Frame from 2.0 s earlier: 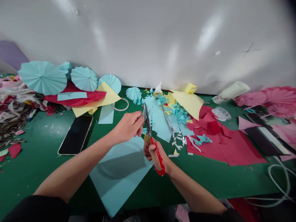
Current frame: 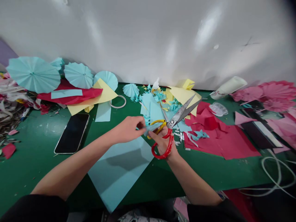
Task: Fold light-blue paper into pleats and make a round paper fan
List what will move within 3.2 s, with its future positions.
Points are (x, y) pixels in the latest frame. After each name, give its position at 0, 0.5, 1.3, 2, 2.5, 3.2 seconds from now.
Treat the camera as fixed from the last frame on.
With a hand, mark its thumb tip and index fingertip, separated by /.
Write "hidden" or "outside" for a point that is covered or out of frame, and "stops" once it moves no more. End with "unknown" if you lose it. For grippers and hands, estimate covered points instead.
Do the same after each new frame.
scissors with red and yellow handles: (168, 127) (161, 129) (148, 134) stops
pleated light-blue paper fan: (144, 129) (126, 99) (132, 111) (133, 113) stops
left hand: (146, 129)/(143, 130) (122, 97)/(124, 96) (131, 110)/(130, 108) (132, 108)/(129, 109) (134, 114)/(131, 111) (133, 113)/(126, 115)

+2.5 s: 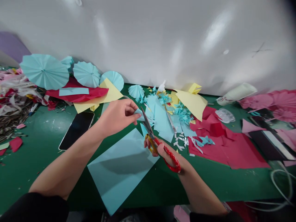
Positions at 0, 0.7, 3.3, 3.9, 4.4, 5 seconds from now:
scissors with red and yellow handles: (154, 138) (153, 138) hidden (164, 129) (165, 125) (163, 127)
pleated light-blue paper fan: (140, 115) (139, 116) (139, 113) (138, 100) (145, 104) (148, 110)
left hand: (141, 115)/(138, 113) (140, 115)/(133, 117) (141, 111)/(134, 112) (133, 97)/(127, 96) (137, 102)/(131, 101) (142, 108)/(134, 106)

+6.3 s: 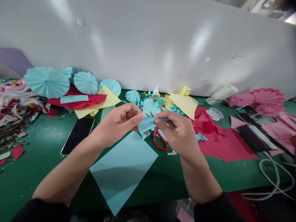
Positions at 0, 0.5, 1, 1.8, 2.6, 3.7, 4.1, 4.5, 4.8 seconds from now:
pleated light-blue paper fan: (147, 124) (151, 117) (149, 112) (147, 117) (146, 121) (145, 124) stops
left hand: (147, 116)/(142, 119) (147, 119)/(142, 121) (145, 121)/(138, 118) (142, 123)/(138, 114) (134, 122)/(137, 116) (128, 119)/(132, 115) (125, 120)/(142, 117) (127, 122)/(145, 117) (127, 121)/(140, 118)
right hand: (155, 119)/(152, 122) (159, 124)/(157, 120) (147, 126)/(153, 114) (154, 120)/(154, 118) (156, 114)/(153, 109) (154, 116)/(151, 117) (158, 113)/(157, 115) (160, 114)/(161, 115) (165, 115)/(159, 122)

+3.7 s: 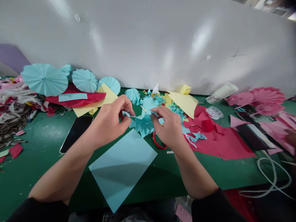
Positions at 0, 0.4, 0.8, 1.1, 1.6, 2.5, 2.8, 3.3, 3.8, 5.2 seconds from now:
pleated light-blue paper fan: (143, 123) (144, 122) (145, 121) (145, 122) (144, 119) (141, 117) (140, 118) (141, 120) (142, 123) (145, 116)
left hand: (127, 117)/(130, 113) (124, 119)/(141, 115) (126, 121)/(144, 115) (125, 119)/(139, 116) (136, 118)/(137, 117) (128, 112)/(136, 107) (127, 114)/(136, 108) (127, 117)/(135, 107) (131, 118)/(139, 95) (129, 106)/(134, 109)
right hand: (153, 114)/(150, 115) (157, 111)/(156, 113) (159, 112)/(160, 114) (164, 113)/(158, 120) (165, 112)/(153, 119) (157, 117)/(150, 108) (158, 118)/(151, 108) (157, 122)/(151, 109) (155, 121)/(158, 112) (175, 114)/(173, 126)

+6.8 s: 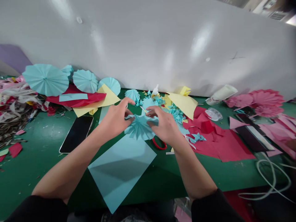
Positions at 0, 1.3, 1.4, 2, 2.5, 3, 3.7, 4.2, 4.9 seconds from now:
pleated light-blue paper fan: (140, 126) (140, 141) (139, 140) (136, 145) (139, 161) stops
thin white tape roll: hidden (122, 110) (122, 110) (122, 110) (122, 110) (121, 109) (149, 132) (151, 134) (148, 134)
small light-blue paper rectangle: (104, 113) (104, 113) (104, 113) (104, 113) (104, 113) (104, 116) (110, 125) stops
left hand: (134, 118)/(135, 106) (134, 136)/(133, 130) (134, 137)/(133, 131) (132, 146)/(129, 144) (132, 143)/(132, 137) (122, 115)/(123, 113) (152, 137)/(151, 140) (152, 139)/(152, 140) (152, 142)/(151, 145)
right hand: (149, 121)/(145, 111) (145, 134)/(145, 138) (145, 135)/(145, 138) (143, 145)/(142, 138) (146, 142)/(145, 135) (152, 134)/(148, 134) (155, 141)/(158, 126) (152, 141)/(156, 131) (157, 137)/(155, 137)

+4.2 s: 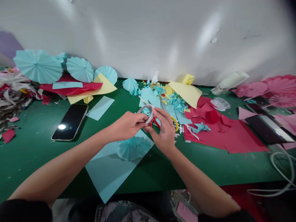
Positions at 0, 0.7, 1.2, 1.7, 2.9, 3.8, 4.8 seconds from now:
pleated light-blue paper fan: (133, 149) (133, 149) (133, 149) (133, 149) (133, 149) (142, 130) (140, 135)
thin white tape roll: (144, 115) (142, 117) (141, 116) (141, 116) hidden (120, 114) (120, 114)
left hand: (147, 123)/(147, 125) (147, 126)/(146, 131) (144, 125)/(144, 130) (144, 124)/(144, 127) (133, 113)/(129, 116) (139, 123)/(138, 119) (138, 127)/(134, 129)
right hand: (147, 126)/(150, 112) (152, 122)/(151, 121) (152, 120)/(151, 123) (150, 122)/(146, 123) (143, 128)/(145, 115) (143, 128)/(150, 110) (143, 129)/(148, 111)

